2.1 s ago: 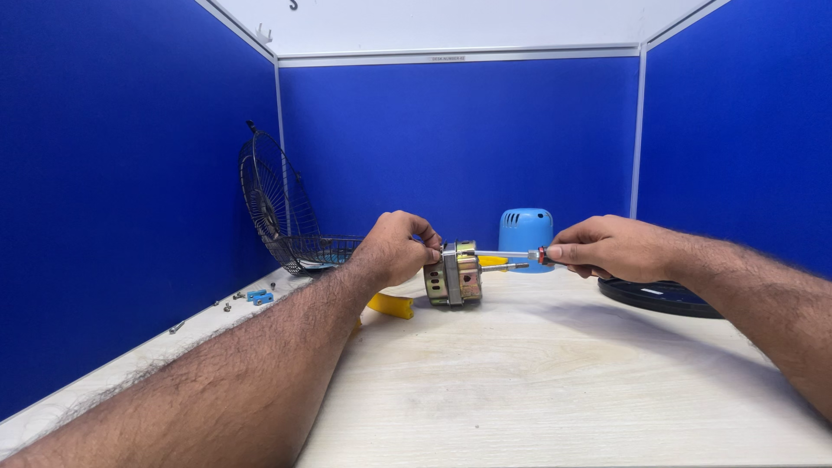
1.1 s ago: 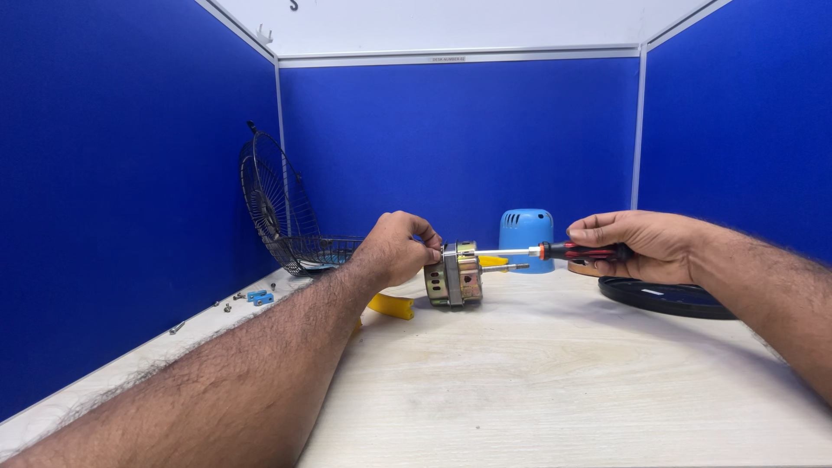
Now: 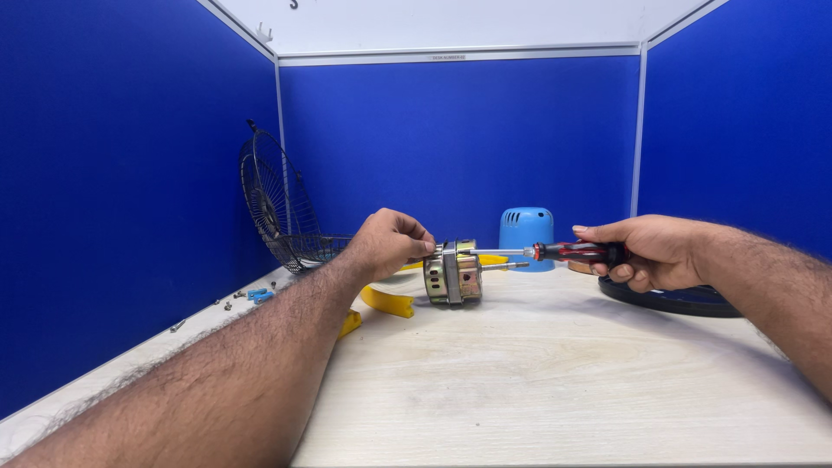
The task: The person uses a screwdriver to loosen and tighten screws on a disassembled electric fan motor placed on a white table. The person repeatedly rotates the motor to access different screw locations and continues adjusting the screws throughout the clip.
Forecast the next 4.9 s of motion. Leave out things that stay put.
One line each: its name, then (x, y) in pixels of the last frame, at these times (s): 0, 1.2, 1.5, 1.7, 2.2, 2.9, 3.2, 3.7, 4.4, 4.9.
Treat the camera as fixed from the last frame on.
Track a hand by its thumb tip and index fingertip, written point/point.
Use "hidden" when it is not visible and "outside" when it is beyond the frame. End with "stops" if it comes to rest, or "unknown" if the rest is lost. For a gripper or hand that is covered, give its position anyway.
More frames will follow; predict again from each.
red and black screwdriver: (542, 252) (524, 180) (472, 189) (446, 212) (431, 226) (484, 191) (513, 171) (512, 171) (501, 185) (500, 178)
long silver motor bolt: hidden hidden hidden hidden hidden (478, 245) (491, 232) (487, 234) (389, 229) hidden
left hand: (430, 242)/(431, 251) (440, 254)/(440, 254) (434, 256)/(441, 252) (419, 266)/(438, 255) (391, 258)/(395, 261) (395, 292)/(390, 278) (400, 288)/(415, 295) (476, 209)/(472, 224) (382, 226)/(383, 222) (233, 304)/(231, 302)
right hand: (585, 230)/(583, 266) (524, 220)/(537, 232) (477, 239)/(481, 233) (463, 256)/(467, 241) (458, 256)/(463, 249) (490, 235)/(500, 233) (506, 226)/(514, 222) (504, 228)/(509, 226) (499, 235)/(510, 233) (495, 230)/(513, 228)

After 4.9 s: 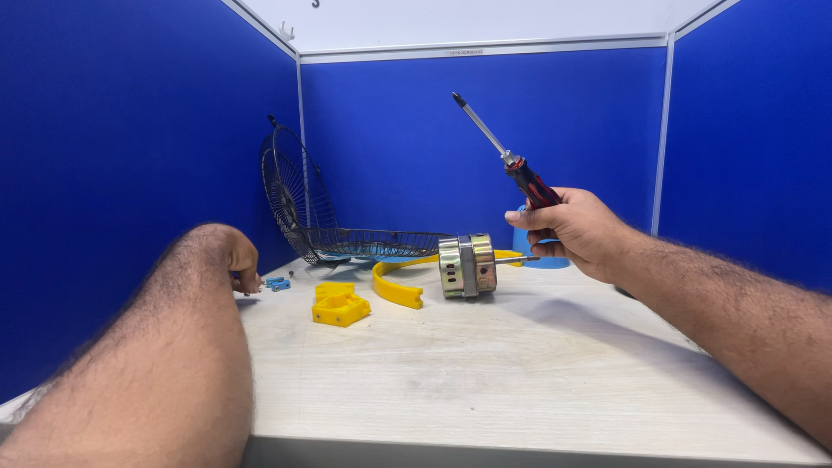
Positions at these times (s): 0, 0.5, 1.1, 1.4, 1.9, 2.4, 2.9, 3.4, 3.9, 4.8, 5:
red and black screwdriver: (516, 165) (517, 165) (521, 161) (527, 162) (566, 192) (570, 199) (575, 212) (579, 219) (571, 242) (556, 243) (559, 247)
metal fan motor: (467, 266) (467, 266) (467, 266) (467, 266) (479, 266) (485, 259) (513, 269) (484, 264) (476, 263) (468, 262) (468, 261)
left hand: (256, 286)/(254, 285) (240, 293)/(237, 291) (245, 203)/(251, 201) (418, 184)/(433, 177) (482, 235)/(478, 213) (485, 289)/(479, 220) (512, 289)/(501, 237) (477, 267)/(477, 231) (466, 249)/(461, 246) (447, 244)/(449, 243) (445, 241)/(449, 244)
right hand: (510, 218)/(528, 215) (510, 218)/(529, 217) (511, 212)/(532, 213) (521, 204)/(540, 213) (590, 178)/(584, 228) (594, 193)/(591, 230) (595, 206)/(600, 226) (601, 215)/(600, 224) (591, 235)/(594, 245) (590, 238)/(580, 238) (590, 221)/(588, 257)

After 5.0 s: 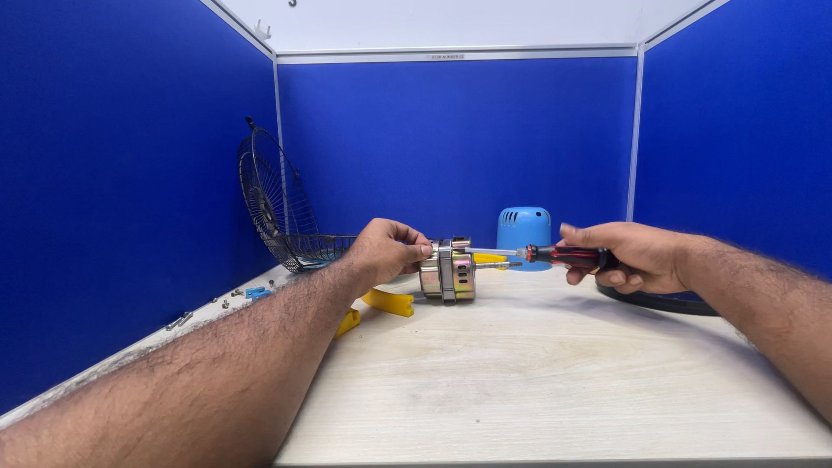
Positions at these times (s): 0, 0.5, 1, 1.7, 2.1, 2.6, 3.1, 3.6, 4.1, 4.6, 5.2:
left hand: (423, 248)/(427, 251) (430, 274)/(431, 240) (433, 274)/(431, 239) stops
right hand: (565, 228)/(564, 263) (561, 241)/(555, 242) (563, 230)/(569, 253) (564, 234)/(558, 236) (572, 233)/(576, 261) (568, 233)/(581, 271) (578, 206)/(572, 257) (569, 221)/(567, 251) (570, 224)/(569, 225) (577, 220)/(579, 247) (578, 239)/(567, 237)

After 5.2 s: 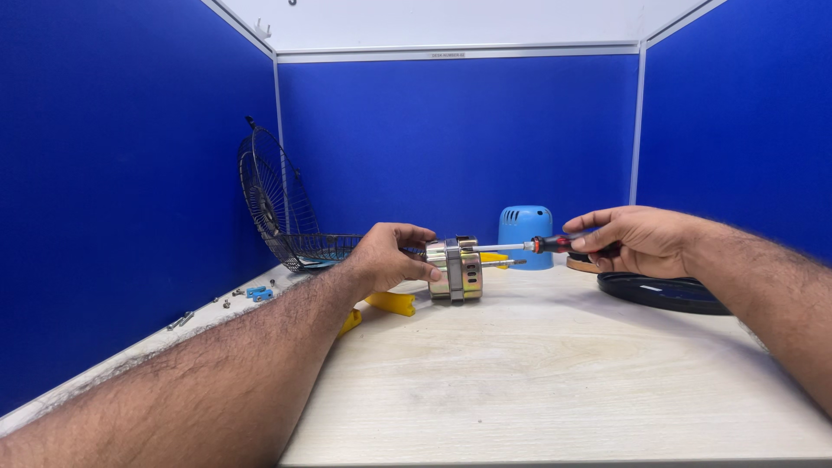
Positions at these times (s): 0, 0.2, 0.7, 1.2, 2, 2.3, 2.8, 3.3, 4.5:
right hand: (579, 238)/(568, 235) (579, 250)/(571, 257) (577, 248)/(571, 250) (576, 245)/(565, 249) (579, 245)/(567, 248) (578, 228)/(564, 237) (584, 219)/(574, 257) (574, 248)/(570, 261) (568, 250)/(565, 259)

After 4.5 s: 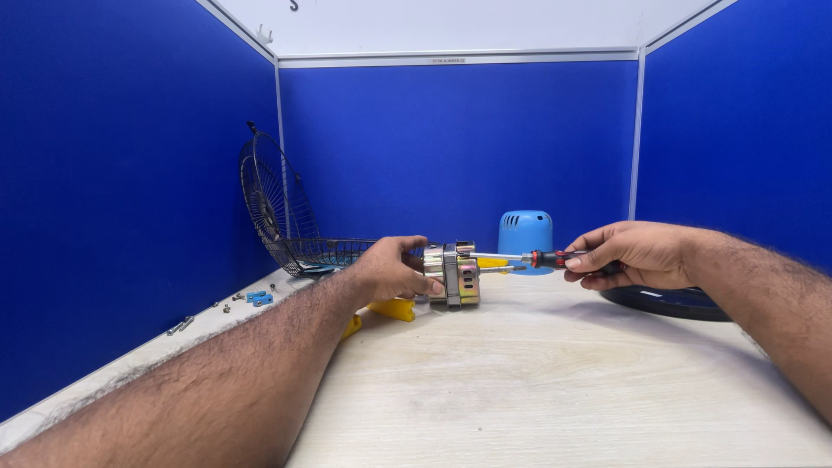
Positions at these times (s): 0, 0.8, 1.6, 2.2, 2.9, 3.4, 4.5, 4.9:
red and black screwdriver: (538, 259) (541, 255) (546, 255) (542, 239) (546, 248) (546, 244) (548, 259) (548, 257)
left hand: (440, 288)/(428, 244) (417, 272)/(429, 259) (421, 275)/(434, 260) (423, 276)/(435, 261) (420, 281)/(438, 259) (442, 254)/(446, 240) (439, 277)/(433, 267) (447, 285)/(432, 265)
right hand: (568, 255)/(566, 265) (581, 234)/(574, 257) (578, 234)/(588, 270) (590, 209)/(585, 224) (594, 210)/(594, 236) (585, 222)/(579, 234) (586, 230)/(586, 244) (586, 227)/(588, 242)

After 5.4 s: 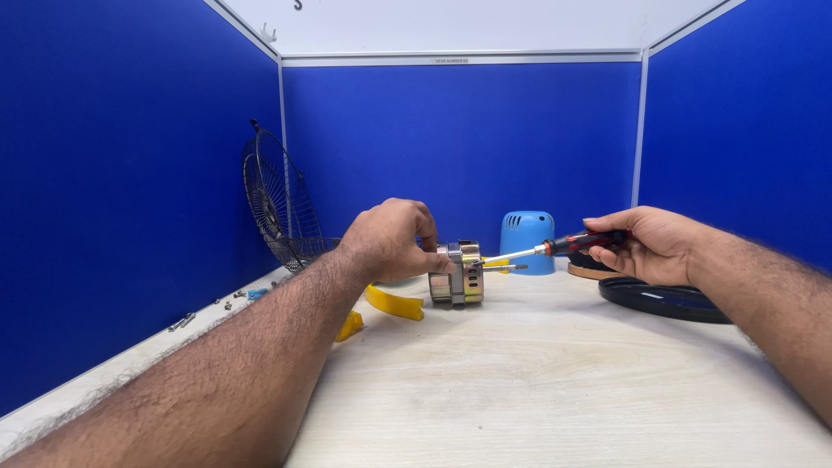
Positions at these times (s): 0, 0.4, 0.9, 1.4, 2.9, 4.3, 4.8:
left hand: (450, 271)/(429, 262) (445, 265)/(442, 256) (442, 254)/(440, 257) (436, 239)/(440, 236) (439, 238)/(443, 245) (444, 252)/(444, 246) (443, 251)/(443, 246)

